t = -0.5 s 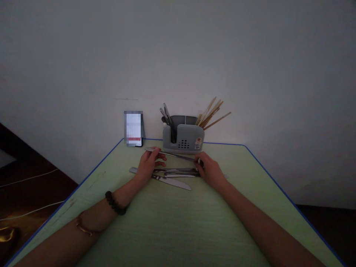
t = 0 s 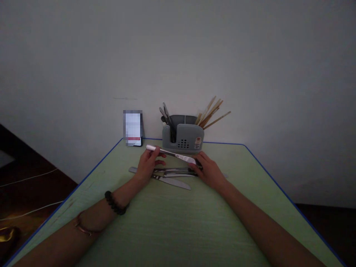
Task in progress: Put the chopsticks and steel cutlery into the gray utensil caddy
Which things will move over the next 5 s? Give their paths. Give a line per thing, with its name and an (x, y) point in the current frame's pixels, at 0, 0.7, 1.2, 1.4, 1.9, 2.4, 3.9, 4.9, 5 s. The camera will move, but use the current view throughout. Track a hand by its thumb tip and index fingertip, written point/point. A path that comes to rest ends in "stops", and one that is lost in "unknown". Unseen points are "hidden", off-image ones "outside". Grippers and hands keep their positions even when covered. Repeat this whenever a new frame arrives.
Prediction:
steel table knife: (171, 154) (139, 96) (176, 113) (176, 113) (172, 122) (171, 136) (170, 131) (170, 122) (171, 120)
left hand: (161, 147)/(160, 150) (116, 73)/(118, 75) (179, 99)/(179, 88) (179, 104)/(178, 90) (174, 109)/(176, 110) (176, 164)/(181, 161) (168, 123)/(164, 123) (172, 119)/(170, 112) (174, 120)/(174, 113)

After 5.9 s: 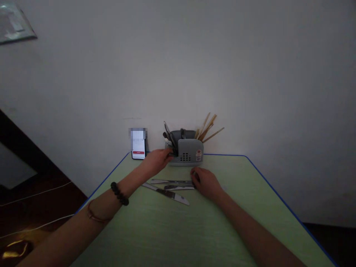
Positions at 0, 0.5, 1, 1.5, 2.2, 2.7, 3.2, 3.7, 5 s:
steel table knife: (183, 136) (183, 136) (181, 134) (183, 134) (178, 135) (172, 138) (172, 135) (167, 159) (175, 125)
left hand: (173, 157)/(173, 153) (175, 136)/(176, 133) (184, 140)/(181, 143) (184, 144)/(181, 140) (177, 144)/(177, 139) (173, 144)/(172, 139) (171, 138)/(170, 137) (161, 159)/(163, 154) (178, 123)/(174, 127)
right hand: (194, 176)/(191, 174) (194, 176)/(191, 174) (194, 176)/(192, 175) (196, 172)/(195, 166) (186, 178)/(189, 178) stops

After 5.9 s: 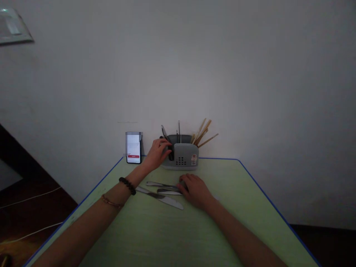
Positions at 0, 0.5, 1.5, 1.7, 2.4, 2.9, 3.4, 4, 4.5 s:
steel table knife: (170, 187) (170, 187) (173, 188) (170, 189) (170, 169) (147, 126) (172, 123) (175, 136) (176, 136)
left hand: (170, 150)/(171, 145) (174, 145)/(174, 137) (162, 164)/(163, 160) (159, 180)/(161, 174) (154, 165)/(155, 164) (143, 115)/(147, 121) (175, 116)/(173, 116) (176, 137)/(175, 137) (174, 136)/(174, 138)
right hand: (179, 184)/(180, 182) (179, 184)/(180, 182) (178, 197)/(182, 193) (181, 199)/(183, 196) (177, 177)/(183, 182) (185, 167)/(184, 177) (182, 177)/(183, 184) stops

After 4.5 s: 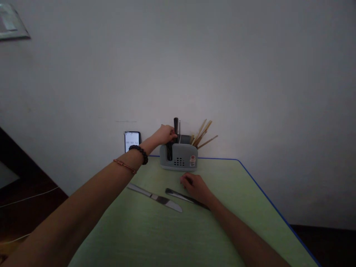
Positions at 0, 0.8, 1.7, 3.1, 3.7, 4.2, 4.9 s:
steel table knife: (176, 136) (167, 137) stops
steel table knife: (193, 200) (193, 200) (175, 190) (166, 174) (157, 157) (161, 160) (135, 137)
left hand: (174, 136)/(174, 137) (168, 133)/(170, 132) (160, 190)/(165, 178) (150, 166)/(148, 169) (149, 141)/(147, 145) (151, 145)/(150, 147) (138, 129)/(141, 130)
right hand: (182, 177)/(183, 184) (181, 180)/(182, 186) (175, 192)/(178, 189) (181, 180)/(187, 182) (184, 174)/(184, 179) (187, 173)/(184, 170) (182, 176)/(183, 166)

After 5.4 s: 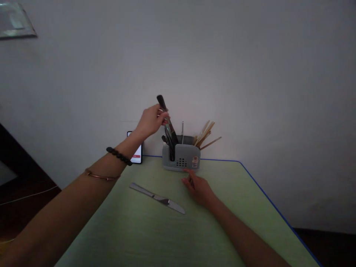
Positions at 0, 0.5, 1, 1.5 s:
steel table knife: (169, 122) (178, 135) (178, 135) (170, 139)
left hand: (168, 113)/(167, 113) (180, 133)/(178, 133) (179, 135)/(177, 136) (166, 129)/(164, 133)

